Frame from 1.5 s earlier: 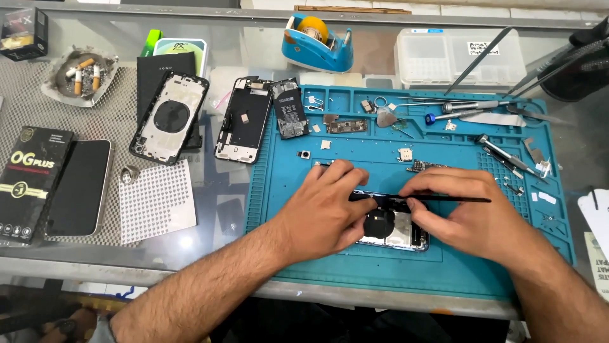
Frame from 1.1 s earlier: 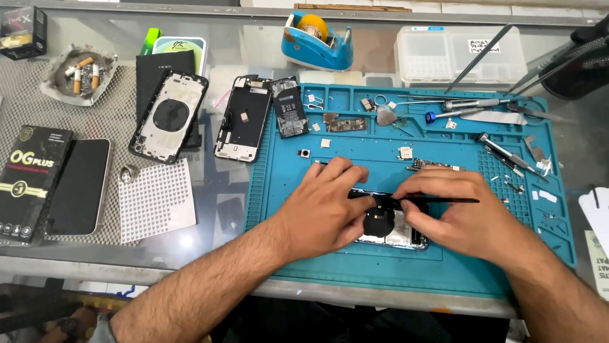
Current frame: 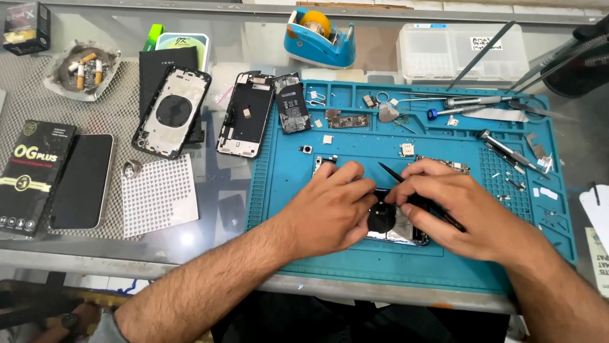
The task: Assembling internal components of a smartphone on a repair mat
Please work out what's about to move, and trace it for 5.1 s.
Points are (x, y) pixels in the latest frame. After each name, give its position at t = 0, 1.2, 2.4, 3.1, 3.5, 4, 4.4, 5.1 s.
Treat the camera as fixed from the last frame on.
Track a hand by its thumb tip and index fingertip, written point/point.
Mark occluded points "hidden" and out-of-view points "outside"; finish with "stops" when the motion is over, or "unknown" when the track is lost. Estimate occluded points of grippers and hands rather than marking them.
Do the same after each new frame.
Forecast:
black tweezers: (422, 197) (422, 191) (443, 161) (433, 180) (430, 186) (420, 191) (418, 192) (429, 175)
left hand: (369, 221)/(361, 207) (366, 219)/(373, 206) (371, 222)/(375, 196) (371, 221)/(375, 196) (372, 223)/(375, 197) (371, 222)/(373, 197) (371, 224)/(373, 198) (372, 218)/(367, 203)
right hand: (404, 206)/(395, 209) (402, 204)/(395, 201) (435, 185)/(425, 157) (433, 193)/(416, 174) (432, 197)/(417, 181) (422, 201)/(407, 186) (416, 202)/(405, 187) (428, 180)/(417, 170)

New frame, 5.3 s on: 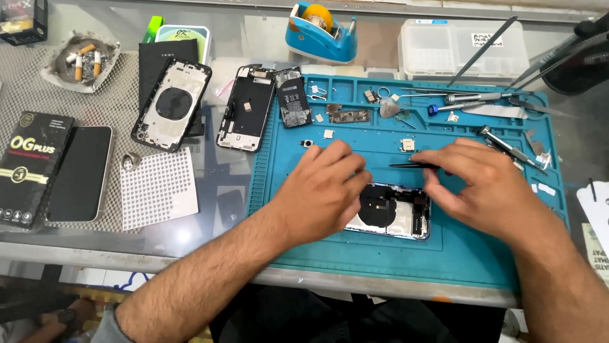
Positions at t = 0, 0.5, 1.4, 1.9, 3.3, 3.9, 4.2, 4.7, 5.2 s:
black tweezers: (428, 166) (431, 169) (428, 184) (418, 189) (406, 203) (402, 204) (402, 204) (404, 205) (395, 209)
left hand: (357, 196)/(362, 178) (357, 196)/(353, 183) (358, 197)/(353, 184) (357, 197)/(352, 187) (319, 180)/(330, 183) (321, 183)/(329, 192) stops
right hand: (425, 173)/(413, 161) (434, 167)/(415, 162) (398, 188)/(389, 183) (390, 192)/(382, 187) (377, 207)/(367, 187) (376, 207)/(364, 189) (376, 206)/(364, 189) (377, 208)/(365, 188) (371, 212)/(357, 196)

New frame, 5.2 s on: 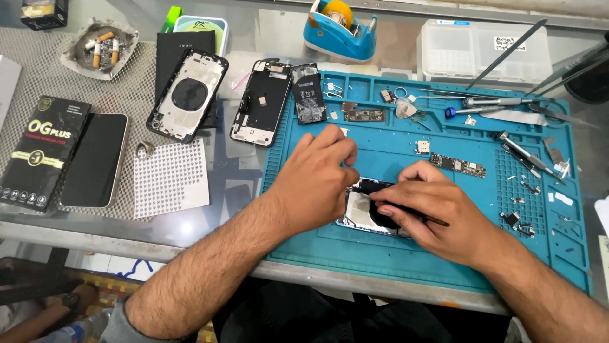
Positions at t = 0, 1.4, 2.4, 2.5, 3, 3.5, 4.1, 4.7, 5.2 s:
black tweezers: (411, 211) (503, 129) (489, 122) stops
long phone logic board: (458, 166) (458, 166) (458, 166) (458, 166) (458, 166) (453, 166) (433, 183) (393, 189) (381, 180)
silver precision screwdriver with black cap: (529, 156) (529, 156) (529, 156) (529, 156) (522, 167) hidden hidden (526, 165) (526, 165)
left hand: (332, 180)/(339, 189) (333, 162)/(346, 164) (330, 163)/(343, 165) (330, 164)/(344, 165) (329, 163)/(343, 165) (331, 164)/(342, 166) (358, 175)/(369, 155) (375, 192)/(380, 170) (365, 180)/(366, 164)
right hand: (385, 212)/(372, 195) (493, 129)/(495, 119) (470, 173)/(473, 151) (466, 183)/(467, 156) (495, 162)/(491, 138) (471, 179)/(466, 161) (443, 190)/(444, 175) (401, 190)/(405, 177) (423, 201)/(418, 194)

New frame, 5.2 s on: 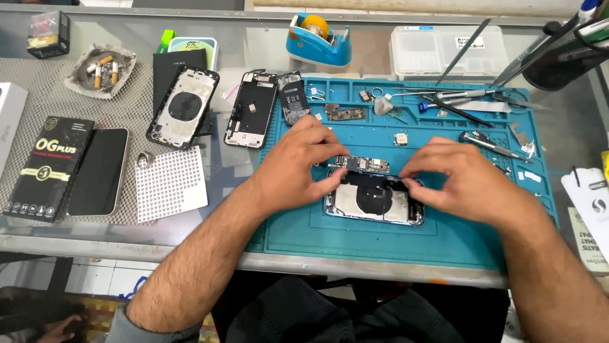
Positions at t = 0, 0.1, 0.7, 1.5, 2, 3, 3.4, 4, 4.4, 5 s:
long phone logic board: (360, 165) (359, 164) (358, 168) (363, 176) (363, 177) (356, 176) (356, 176) (361, 174) (362, 171) (370, 180)
left hand: (348, 170)/(348, 155) (347, 169)/(348, 154) (347, 175)/(348, 158) (352, 182)/(354, 166) (354, 184)/(355, 169) (352, 184)/(354, 170) (351, 182)/(354, 167) (349, 180)/(352, 165) (350, 178)/(353, 161) (322, 168)/(344, 149)
right hand: (403, 186)/(399, 180) (399, 187)/(394, 180) (398, 195)/(379, 185) (404, 187)/(389, 181) (401, 190)/(386, 183) (389, 199)/(378, 182) (389, 198)/(377, 182) (373, 194)/(372, 166) (374, 186)/(371, 166) (384, 191)/(380, 176)

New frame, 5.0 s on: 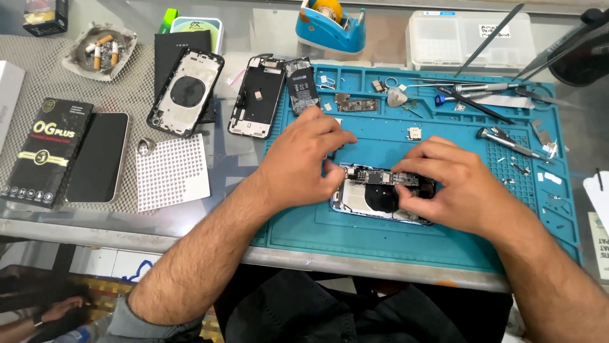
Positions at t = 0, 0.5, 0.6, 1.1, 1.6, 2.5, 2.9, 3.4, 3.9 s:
left hand: (330, 161)/(355, 142) (332, 164)/(354, 145) (332, 164)/(354, 145) (332, 164)/(353, 146) (351, 175)/(365, 157) (374, 185)/(379, 169) stops
right hand: (395, 189)/(392, 172) (390, 187)/(386, 171) (389, 187)/(385, 170) (388, 189)/(382, 171) (386, 188)/(381, 170) (392, 189)/(390, 161) (408, 193)/(399, 173) (401, 195)/(396, 177) (397, 193)/(394, 177)

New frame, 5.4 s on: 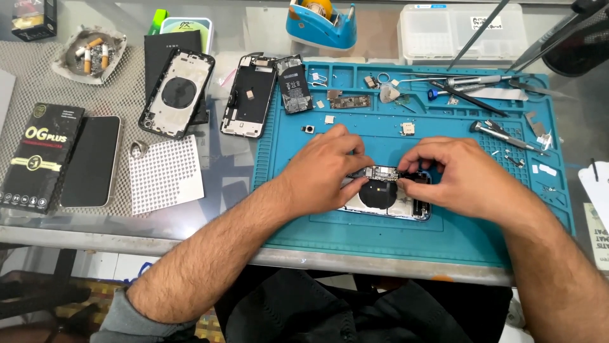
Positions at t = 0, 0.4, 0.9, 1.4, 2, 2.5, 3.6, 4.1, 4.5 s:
right hand: (401, 187)/(399, 175) (401, 186)/(401, 176) (398, 186)/(388, 169) (398, 186)/(389, 171) stops

